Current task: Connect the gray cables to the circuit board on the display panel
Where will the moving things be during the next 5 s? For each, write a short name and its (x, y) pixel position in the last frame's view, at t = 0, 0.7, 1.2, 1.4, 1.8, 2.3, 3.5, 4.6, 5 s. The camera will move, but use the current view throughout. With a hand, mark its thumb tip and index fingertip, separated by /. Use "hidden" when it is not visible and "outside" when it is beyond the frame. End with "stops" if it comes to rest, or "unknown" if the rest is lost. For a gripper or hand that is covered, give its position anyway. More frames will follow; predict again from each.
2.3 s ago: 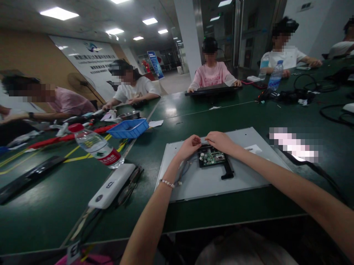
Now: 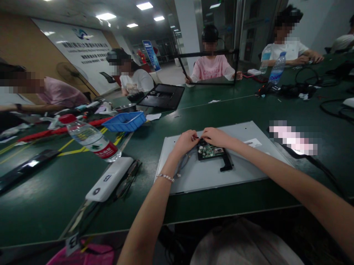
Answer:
short white tape strip: (248, 142) (248, 142) (238, 143) (233, 147) (228, 149) stops
long white tape strip: hidden hidden hidden hidden hidden hidden hidden (176, 155) (182, 152)
left hand: (198, 140)/(197, 140) (199, 140)/(199, 139) (199, 140)/(199, 139) (199, 140)/(199, 139) (198, 140)/(199, 139) (198, 140)/(199, 139) (199, 140)/(199, 140) (175, 150)/(177, 149) (180, 148)/(181, 150)
right hand: (204, 139)/(202, 140) (234, 140)/(231, 137) (240, 144)/(236, 142) (235, 144)/(231, 142) (229, 147)/(225, 147) (229, 147)/(225, 145) (227, 147)/(226, 147) (226, 144)/(224, 144) (227, 143)/(225, 143)

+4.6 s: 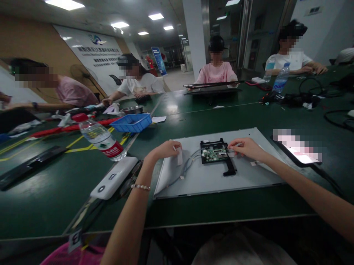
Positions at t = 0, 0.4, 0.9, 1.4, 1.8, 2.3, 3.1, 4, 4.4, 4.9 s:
long white tape strip: (180, 157) (187, 154) (192, 164) (190, 164) (190, 164) (191, 164) (192, 166) (190, 164) (191, 166) (186, 157)
left hand: (179, 152)/(181, 151) (185, 150)/(186, 152) (187, 160)/(188, 160) (188, 161)/(189, 161) (187, 161)/(189, 158) (186, 163)/(190, 163) (185, 162)/(186, 162) (183, 149)/(181, 154) (186, 159)/(187, 159) (182, 149)/(184, 149)
right hand: (231, 148)/(228, 149) (231, 148)/(229, 148) (225, 147)/(218, 145) (199, 184)/(193, 177) (199, 186)/(194, 179) (198, 186)/(193, 179) (200, 188)/(200, 183) (202, 180)/(201, 180) (214, 154)/(208, 153) (237, 153)/(233, 149)

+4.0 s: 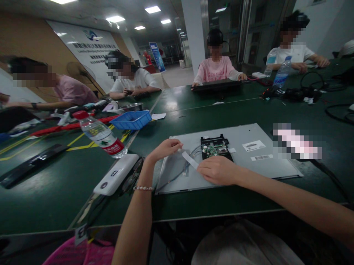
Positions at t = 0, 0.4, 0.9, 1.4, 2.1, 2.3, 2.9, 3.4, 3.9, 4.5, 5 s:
short white tape strip: (232, 150) (232, 150) (231, 149) (231, 151) (232, 150) (232, 150) (238, 142) stops
long white tape strip: (190, 160) (192, 162) (186, 153) (183, 149) (183, 151) (183, 150) (182, 147) stops
small dark gray connector piece: hidden hidden hidden hidden hidden hidden hidden (207, 137) (220, 129) (230, 134) (232, 134)
left hand: (183, 145)/(182, 151) (187, 155)/(187, 155) (182, 145)/(184, 146) (180, 143)/(185, 140) (187, 139)/(190, 138) (192, 143)/(196, 143) (207, 157)/(209, 141) (207, 160)/(210, 145) stops
right hand: (203, 175)/(202, 176) (214, 150)/(209, 148) (237, 148)/(233, 145) (235, 151)/(232, 149) (235, 150)/(231, 146) (235, 152)/(232, 150) (240, 138)/(237, 135) (208, 138)/(205, 137) (217, 130)/(214, 131) (227, 136)/(223, 135) (229, 132)/(226, 133)

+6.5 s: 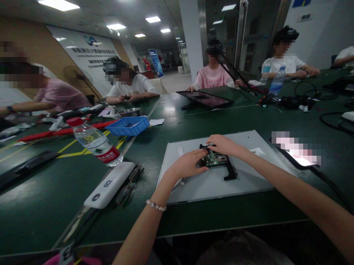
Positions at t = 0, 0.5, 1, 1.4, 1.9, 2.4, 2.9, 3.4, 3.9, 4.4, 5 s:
short white tape strip: (252, 151) (238, 149) (237, 151) (231, 155) (232, 157) stops
long white tape strip: (180, 151) (180, 151) (180, 151) (180, 151) (180, 151) (180, 151) (180, 151) (180, 151) (183, 156) (185, 157) (189, 167)
left hand: (207, 169)/(210, 153) (208, 169)/(210, 153) (208, 167)/(211, 152) (208, 168)/(211, 152) (208, 168)/(211, 152) (208, 168)/(210, 152) (208, 168)/(210, 152) (208, 167)/(211, 151) (184, 150)/(185, 144) (182, 148)/(182, 149) (190, 160)/(189, 159)
right hand: (209, 146)/(205, 144) (240, 149)/(237, 145) (240, 150)/(236, 147) (235, 154)/(232, 153) (233, 156)/(231, 156) (232, 158)/(228, 155) (233, 158)/(230, 157) (234, 157)/(229, 156) (234, 154)/(229, 154) (235, 153)/(229, 154) (217, 164)/(208, 161)

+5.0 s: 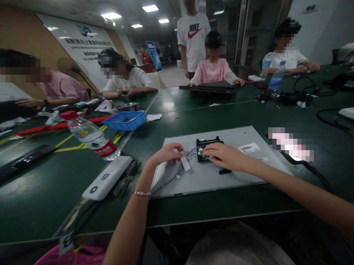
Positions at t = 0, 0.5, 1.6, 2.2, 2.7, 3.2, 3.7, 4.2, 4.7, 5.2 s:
short white tape strip: (227, 153) (226, 153) (226, 153) (226, 153) (226, 153) (226, 153) (226, 153) (227, 152) (236, 144) (237, 146)
long white tape strip: (185, 162) (183, 159) (187, 162) (187, 162) (187, 162) (187, 162) (185, 159) (175, 153) hidden hidden
left hand: (186, 155)/(184, 154) (182, 154)/(180, 155) (186, 161)/(184, 159) (181, 157)/(183, 158) (179, 155)/(179, 155) (183, 152)/(182, 154) (181, 150)/(183, 151) (175, 145)/(179, 144) (188, 147)/(191, 142) (191, 150)/(194, 146)
right hand: (211, 159)/(202, 156) (194, 174)/(185, 170) (194, 176)/(189, 173) (195, 179)/(192, 176) (197, 180)/(198, 179) (205, 159)/(199, 156) (232, 144)/(227, 142) (227, 153)/(227, 152) (236, 139)/(234, 136) (201, 142)/(199, 137)

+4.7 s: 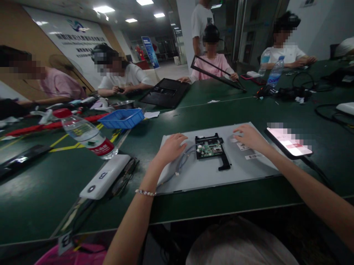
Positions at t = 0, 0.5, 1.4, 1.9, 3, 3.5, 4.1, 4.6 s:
small dark gray connector piece: hidden (203, 137) (232, 134) (230, 135) (230, 134) (230, 135) (224, 130) (204, 137)
left hand: (186, 145)/(189, 140) (189, 148)/(192, 143) (190, 147)/(193, 140) (206, 154)/(202, 131) (201, 161)/(201, 134) (201, 160)/(201, 133) (199, 160)/(197, 136) (198, 161)/(198, 135)
right hand: (235, 136)/(233, 133) (199, 140)/(197, 135) (227, 135)/(223, 133) (226, 137)/(224, 135) (227, 137)/(224, 135) (228, 135)/(225, 135) (219, 131)/(217, 132) (203, 138)/(201, 139)

